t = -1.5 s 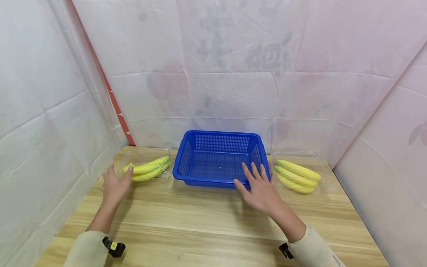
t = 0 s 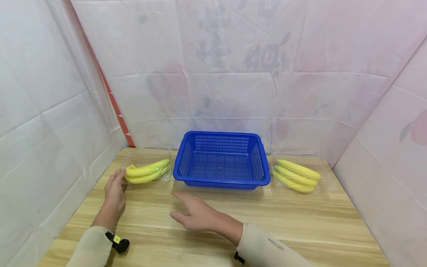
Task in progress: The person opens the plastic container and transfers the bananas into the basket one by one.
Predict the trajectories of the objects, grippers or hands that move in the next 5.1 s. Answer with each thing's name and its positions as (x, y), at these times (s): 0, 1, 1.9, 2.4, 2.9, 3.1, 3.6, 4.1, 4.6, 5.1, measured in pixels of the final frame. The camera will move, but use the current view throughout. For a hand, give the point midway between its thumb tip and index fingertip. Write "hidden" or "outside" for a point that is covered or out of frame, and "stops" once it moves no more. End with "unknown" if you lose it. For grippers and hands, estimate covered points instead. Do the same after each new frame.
clear plastic clamshell container: (147, 168) (147, 169) (147, 168) (148, 170) (148, 172) (148, 173) (149, 174) (149, 177) (148, 179) (148, 184)
bunch of yellow bananas: (147, 173) (147, 173) (147, 173) (147, 175) (147, 177) (147, 178) (148, 180) (148, 182) (147, 184) (147, 190)
left hand: (122, 169) (121, 169) (122, 169) (122, 171) (122, 173) (122, 173) (123, 175) (122, 177) (123, 179) (121, 184)
right hand: (174, 203) (167, 180) (169, 173) (169, 175) (168, 180) (169, 180) (170, 182) (170, 184) (171, 188) (171, 195)

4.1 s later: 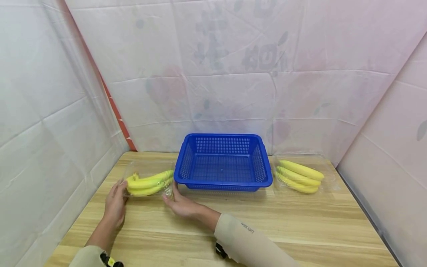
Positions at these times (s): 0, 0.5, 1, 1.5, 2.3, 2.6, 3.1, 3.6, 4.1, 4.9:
clear plastic clamshell container: (149, 180) (149, 183) (148, 187) (149, 195) (149, 207) (152, 211) (166, 214) (186, 216) (195, 214) (193, 213)
bunch of yellow bananas: (149, 185) (148, 188) (148, 193) (147, 201) (147, 212) (149, 216) (163, 220) (184, 222) (193, 220) (191, 219)
left hand: (123, 181) (124, 183) (123, 188) (122, 193) (121, 203) (124, 207) (138, 210) (160, 213) (175, 220) (175, 220)
right hand: (171, 187) (172, 191) (172, 198) (172, 208) (173, 225) (176, 231) (193, 236) (220, 239) (229, 234) (211, 225)

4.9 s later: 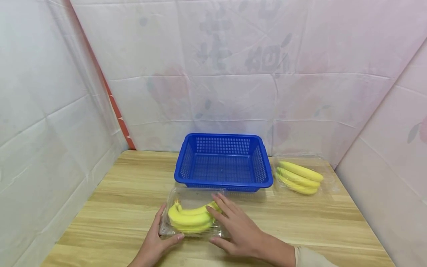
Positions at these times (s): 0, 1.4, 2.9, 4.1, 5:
right hand: (212, 225) (190, 223) (188, 223) (188, 220) (194, 226)

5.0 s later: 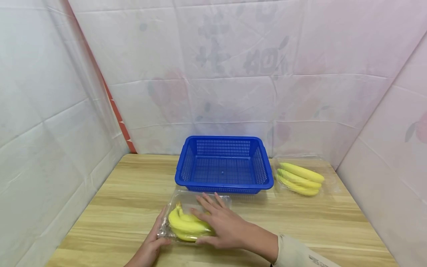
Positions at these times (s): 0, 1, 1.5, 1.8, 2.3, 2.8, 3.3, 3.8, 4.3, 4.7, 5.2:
right hand: (195, 228) (205, 229) (206, 229) (206, 228) (206, 225) (206, 223) (207, 216) (217, 213) (219, 211) (219, 211) (220, 196)

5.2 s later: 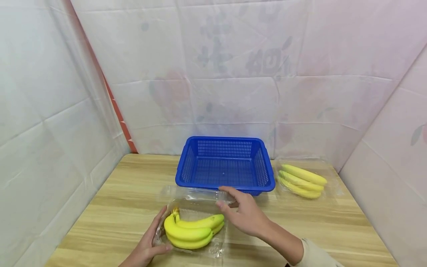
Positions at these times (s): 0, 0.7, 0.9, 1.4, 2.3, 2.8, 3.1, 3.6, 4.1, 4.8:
bunch of yellow bananas: (191, 233) (189, 240) (188, 241) (188, 242) (188, 242) (188, 242) (188, 242) (188, 242) (188, 241) (188, 228)
left hand: (173, 226) (169, 236) (168, 238) (168, 238) (170, 230) (170, 230) (169, 230) (170, 229) (170, 230) (169, 233)
right hand: (221, 197) (222, 182) (223, 177) (229, 188) (202, 232) (197, 244) (197, 248) (196, 249) (197, 247) (198, 235)

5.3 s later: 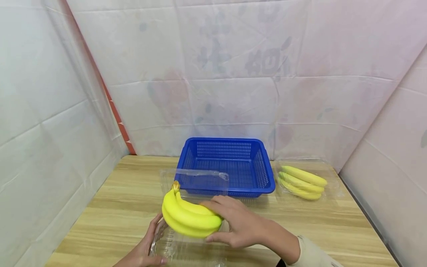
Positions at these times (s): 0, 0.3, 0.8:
bunch of yellow bananas: (191, 217) (197, 206) (212, 187)
right hand: (204, 224) (210, 216) (228, 197)

